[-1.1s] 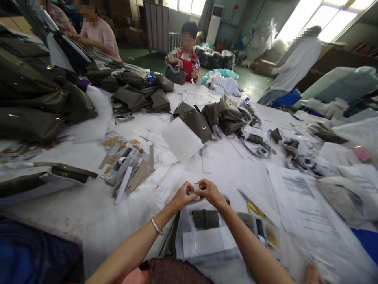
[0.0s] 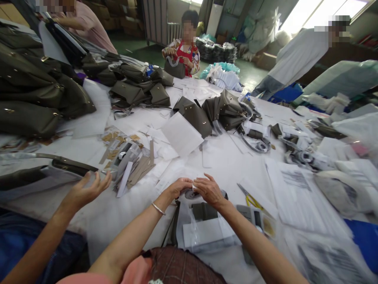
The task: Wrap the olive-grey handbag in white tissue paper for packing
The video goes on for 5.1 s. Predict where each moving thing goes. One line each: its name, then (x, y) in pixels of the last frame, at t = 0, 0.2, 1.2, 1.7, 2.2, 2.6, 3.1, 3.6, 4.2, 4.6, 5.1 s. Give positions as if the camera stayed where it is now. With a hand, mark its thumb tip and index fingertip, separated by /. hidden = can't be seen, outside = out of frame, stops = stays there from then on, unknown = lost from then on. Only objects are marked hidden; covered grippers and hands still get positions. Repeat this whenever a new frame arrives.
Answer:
tissue-wrapped olive handbag with coiled strap: (205, 222) (206, 223) (206, 223) (207, 224) (208, 225) (206, 232) (206, 228) (203, 226) (205, 222) (206, 223) (209, 219)
left hand: (198, 188)/(197, 186) (193, 186)/(194, 185) (188, 183)/(188, 180) unknown
right hand: (194, 189)/(191, 185) (194, 199)/(191, 183) (272, 259)/(265, 256) (276, 273)/(273, 273) (264, 274)/outside (203, 199)/(202, 204) (197, 189)/(199, 198) (198, 190)/(197, 182) (213, 199)/(212, 201) (221, 242)/(217, 245) (224, 228)/(221, 225)

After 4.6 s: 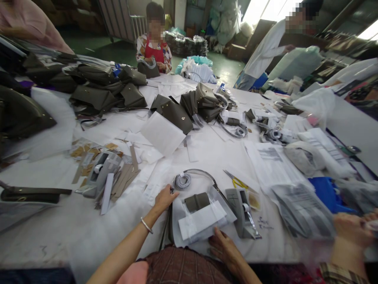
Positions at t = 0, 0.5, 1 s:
tissue-wrapped olive handbag with coiled strap: (200, 215) (201, 210) (244, 158)
left hand: (178, 193)/(173, 191) (174, 189)/(172, 188) (218, 144)/(217, 136)
right hand: (216, 227)/(214, 231) (216, 214)/(215, 212) (254, 168)/(251, 168)

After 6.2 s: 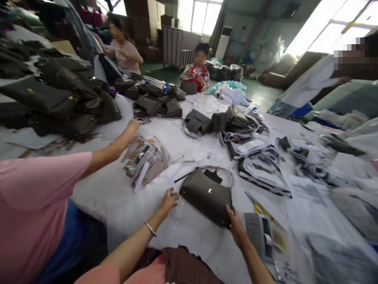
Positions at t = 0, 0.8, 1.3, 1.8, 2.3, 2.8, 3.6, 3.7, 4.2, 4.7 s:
olive-grey handbag with gold clasp: (206, 197) (213, 212) (210, 212) (210, 212) (209, 210) (208, 212) (211, 209) (211, 209) (207, 210) (208, 212)
left hand: (178, 195)/(175, 190) (189, 200)/(192, 205) (180, 197)/(181, 194) (202, 225)/(212, 205) (198, 220)/(209, 212) (195, 237)/(209, 225) (196, 199)/(196, 203) (197, 179)/(199, 184) (209, 146)/(209, 149) (180, 154)/(180, 148)
right hand: (227, 205)/(230, 204) (239, 220)/(241, 219) (235, 220)/(237, 219) (211, 231)/(212, 205) (219, 226)/(208, 209) (206, 227)/(205, 207) (207, 218)/(205, 205) (207, 218)/(205, 205) (207, 219)/(205, 209) (208, 220)/(205, 210)

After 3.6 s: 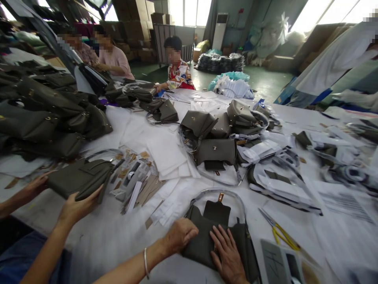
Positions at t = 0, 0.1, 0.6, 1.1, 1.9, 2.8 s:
white tissue paper sheet: (167, 154) (167, 154) (167, 154) (167, 154) (171, 162) (172, 159)
left hand: (197, 231)/(198, 233) (197, 202)/(200, 207) (209, 156)/(210, 159) (177, 167)/(177, 160) (164, 158)/(166, 157) (164, 158)/(166, 158)

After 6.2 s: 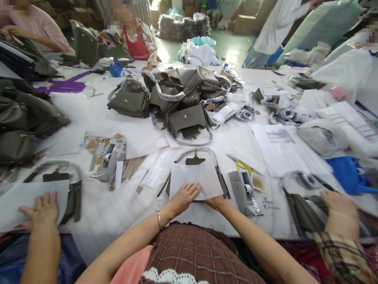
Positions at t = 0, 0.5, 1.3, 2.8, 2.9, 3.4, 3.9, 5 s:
white tissue paper sheet: (196, 179) (196, 181) (196, 181) (196, 183) (196, 182) (197, 184) (197, 186) (198, 188)
left hand: (189, 196)/(200, 189) (193, 198)/(200, 191) (196, 201)/(198, 190) (193, 181)/(194, 174) (194, 181)/(194, 171) (194, 179)/(192, 170) (191, 175)/(189, 174) (195, 178)/(190, 178)
right hand: (203, 194)/(199, 191) (201, 204)/(197, 204) (199, 186)/(198, 186) (196, 180)/(194, 171) (197, 180)/(194, 171) (197, 174)/(195, 172) (196, 174)/(198, 175) (196, 173)/(196, 175)

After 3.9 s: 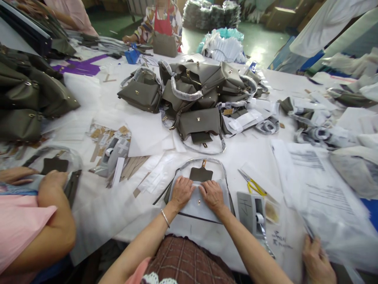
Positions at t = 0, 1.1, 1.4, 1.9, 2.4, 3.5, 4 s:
olive-grey handbag with gold clasp: (200, 200) (199, 203) (199, 205) (198, 205) (198, 204) (197, 202) (201, 191)
white tissue paper sheet: (200, 200) (200, 204) (199, 205) (199, 206) (198, 207) (192, 199) (196, 187)
left hand: (194, 186)/(193, 185) (198, 191)/(193, 189) (200, 194)/(193, 188) (200, 195)/(194, 187) (194, 192)/(194, 185) (194, 221)/(200, 218) (198, 205)/(203, 201)
right hand: (200, 186)/(202, 187) (200, 186)/(200, 187) (201, 184)/(204, 186) (208, 182)/(208, 173) (201, 201)/(199, 197) (201, 206)/(198, 199) (203, 192)/(201, 187)

